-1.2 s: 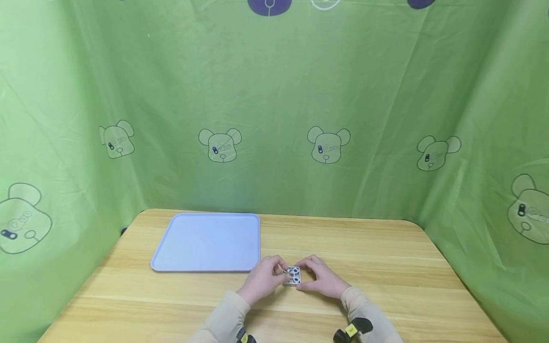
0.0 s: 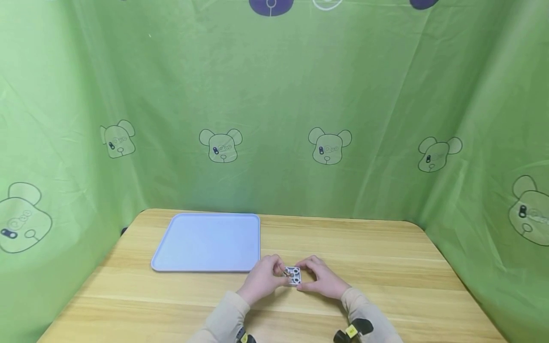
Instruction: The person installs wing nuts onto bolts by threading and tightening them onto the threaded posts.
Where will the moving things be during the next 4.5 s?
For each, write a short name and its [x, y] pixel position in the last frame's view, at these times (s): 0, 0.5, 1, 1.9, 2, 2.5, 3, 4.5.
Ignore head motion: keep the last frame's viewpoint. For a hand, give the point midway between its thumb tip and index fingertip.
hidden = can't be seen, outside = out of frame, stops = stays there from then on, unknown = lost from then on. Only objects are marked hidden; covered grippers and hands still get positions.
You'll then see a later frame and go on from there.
left hand: [300, 275] [302, 274] [302, 273] [301, 264] [300, 262] [303, 266] [303, 271] [304, 274]

